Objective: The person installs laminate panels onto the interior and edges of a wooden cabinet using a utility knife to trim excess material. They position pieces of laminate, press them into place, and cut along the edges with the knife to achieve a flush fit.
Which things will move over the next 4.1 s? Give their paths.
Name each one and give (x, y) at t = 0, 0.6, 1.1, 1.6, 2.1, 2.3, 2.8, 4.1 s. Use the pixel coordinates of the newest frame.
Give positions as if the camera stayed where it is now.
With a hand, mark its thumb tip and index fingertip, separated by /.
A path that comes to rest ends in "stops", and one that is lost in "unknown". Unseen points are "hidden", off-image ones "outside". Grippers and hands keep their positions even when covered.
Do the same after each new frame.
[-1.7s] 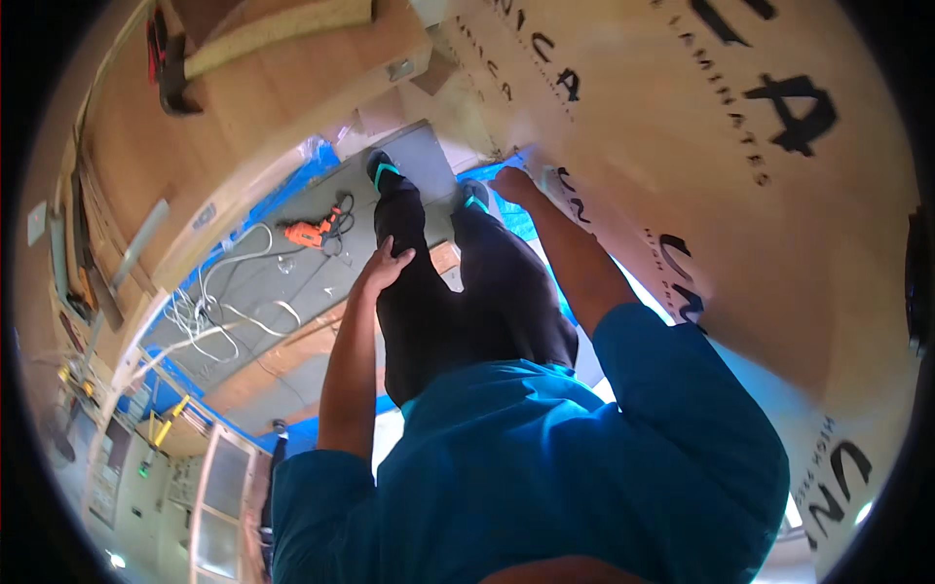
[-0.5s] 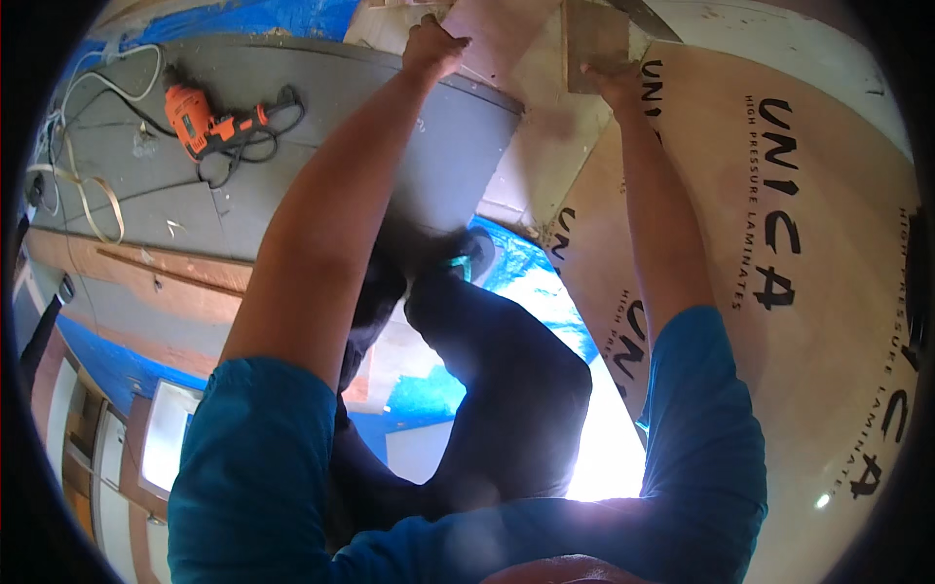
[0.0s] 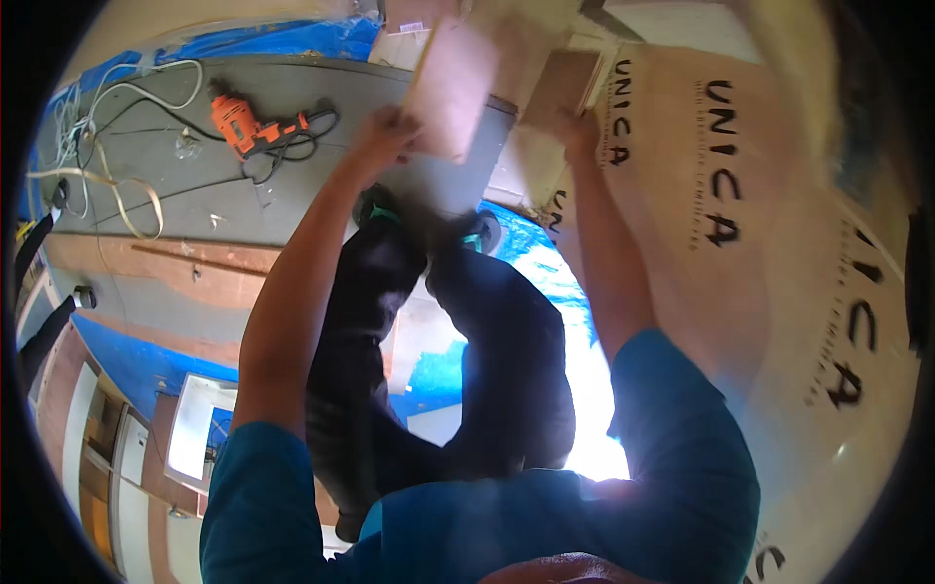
light plywood panel: (450, 88) (261, 474) hidden hidden hidden hidden hidden hidden
left hand: (420, 124)/(414, 135) (273, 428)/(280, 429) outside/(348, 579) (845, 483)/(841, 448) unknown

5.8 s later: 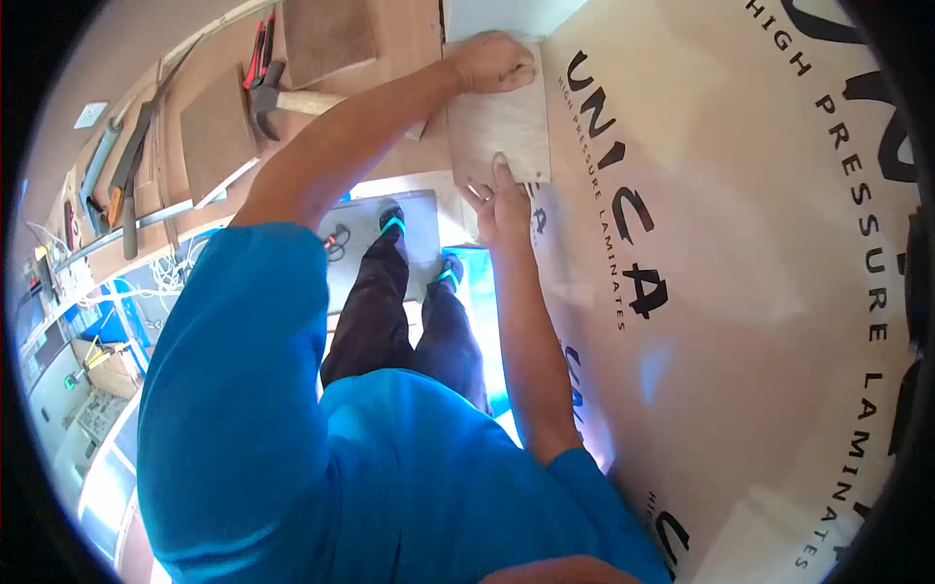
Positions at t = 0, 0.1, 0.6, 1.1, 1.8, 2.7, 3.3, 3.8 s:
light plywood panel: (500, 117) (500, 115) (505, 109) (492, 118) (498, 111) (496, 132) (490, 133) (487, 117)
left hand: (535, 69)/(511, 64) (533, 76)/(511, 70) (465, 229)/(466, 233) (473, 166)/(482, 185) (495, 181)/(494, 173) (479, 143)/(483, 172) (478, 151)/(485, 171) (464, 156)/(474, 177)
right hand: (500, 157)/(489, 156) (501, 161)/(493, 157) (447, 81)/(457, 51) (465, 68)/(468, 47) (467, 68)/(465, 48) (471, 64)/(467, 43) (473, 62)/(467, 39) (469, 74)/(474, 50)

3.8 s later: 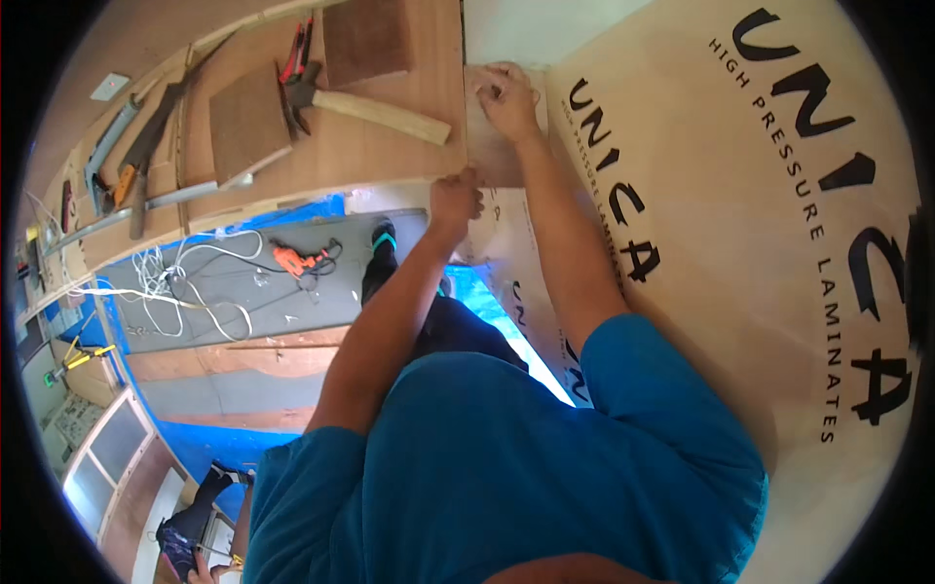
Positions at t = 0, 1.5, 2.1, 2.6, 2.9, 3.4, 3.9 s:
light plywood panel: (497, 134) (522, 120) (507, 115) (514, 114) (515, 126) stops
left hand: (475, 168)/(482, 188) (416, 297)/(421, 300) (377, 347)/(382, 351) (386, 354)/(389, 358) (388, 337)/(388, 337) (468, 105)/(473, 85) (463, 99)/(466, 87)
right hand: (483, 95)/(488, 74) (481, 75)/(529, 60) (501, 143)/(533, 115) (474, 112)/(492, 81) (485, 132)/(488, 116) (520, 168)/(507, 158) (520, 158)/(512, 145)

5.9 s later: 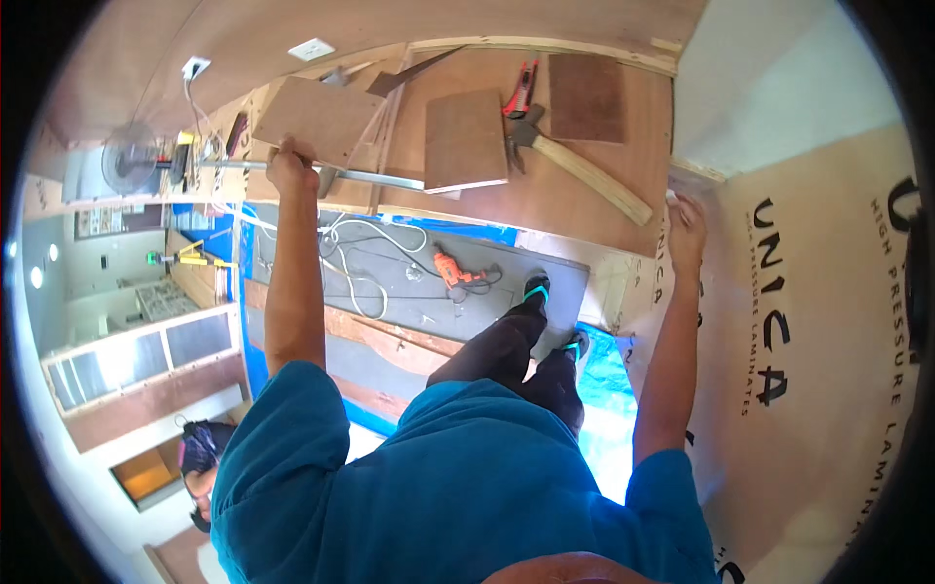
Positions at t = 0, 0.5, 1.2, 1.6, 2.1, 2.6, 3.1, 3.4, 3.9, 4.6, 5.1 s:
red and black utility knife: (522, 89) (522, 89) (533, 73) (584, 128) (687, 245) (688, 204) (683, 206) (683, 204) (679, 206) stops
left hand: (287, 139)/(289, 139) (300, 141)/(305, 138) (539, 83)/(519, 76) (585, 142)/(585, 140) (680, 258)/(680, 255) (692, 226)/(693, 223) (687, 224)/(687, 221) (686, 221)/(688, 215) (683, 219)/(687, 208) (686, 238)/(690, 235) (685, 232)/(688, 224)
right hand: (669, 205)/(672, 197) (645, 248)/(645, 244) (622, 257)/(620, 254) (641, 224)/(630, 214) (697, 234)/(676, 237) (695, 184)/(684, 187) (691, 184)/(681, 189) (689, 182)/(679, 186) (682, 176)/(673, 185) (689, 198)/(682, 197) (687, 182)/(679, 193)

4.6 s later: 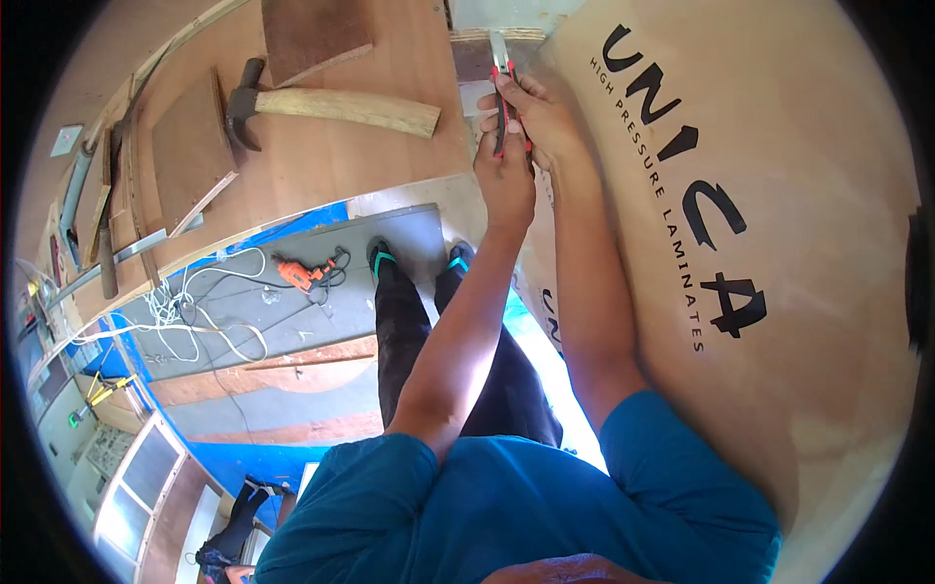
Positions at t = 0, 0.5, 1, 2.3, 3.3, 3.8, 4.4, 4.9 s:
red and black utility knife: (504, 99) (496, 96) (494, 98) (489, 101) (473, 103) stops
left hand: (516, 127)/(520, 121) (510, 120)/(512, 109) (506, 114)/(514, 98) (504, 128)/(508, 114) (506, 131)/(516, 123) (501, 126)/(513, 121) stops
right hand: (500, 76)/(492, 79) (493, 58)/(487, 77) (489, 58)/(484, 79) (481, 58)/(479, 75) (458, 59)/(458, 81) (460, 58)/(462, 80) (469, 62)/(474, 85) (457, 53)/(462, 78)

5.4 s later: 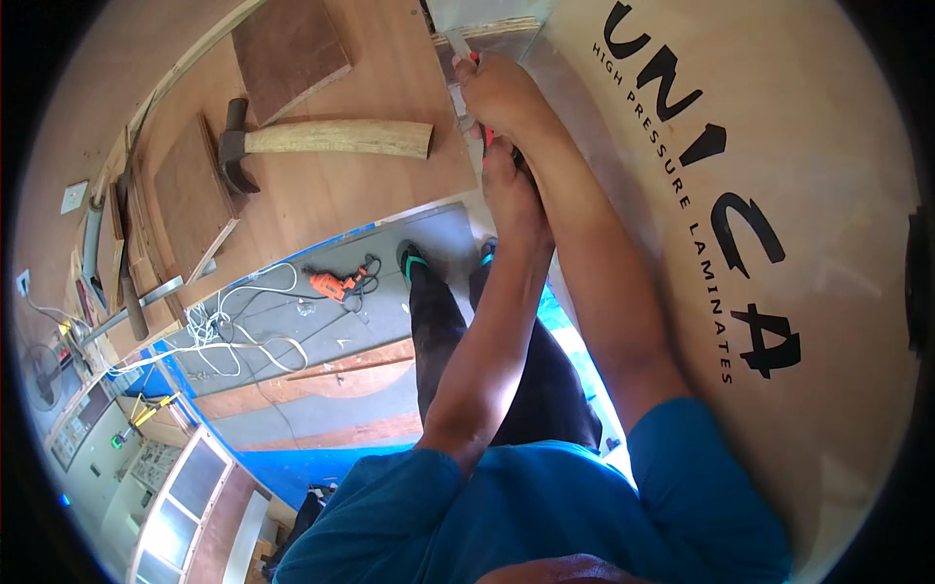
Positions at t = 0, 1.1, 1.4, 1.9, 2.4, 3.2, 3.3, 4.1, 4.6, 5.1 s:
right hand: (456, 57)/(474, 84) (440, 60)/(455, 92) (443, 72)/(447, 92) (457, 66)/(471, 84) (460, 57)/(476, 79) (458, 57)/(473, 80) (455, 59)/(471, 79) (456, 59)/(469, 79) (458, 60)/(467, 84) (457, 59)/(469, 75)

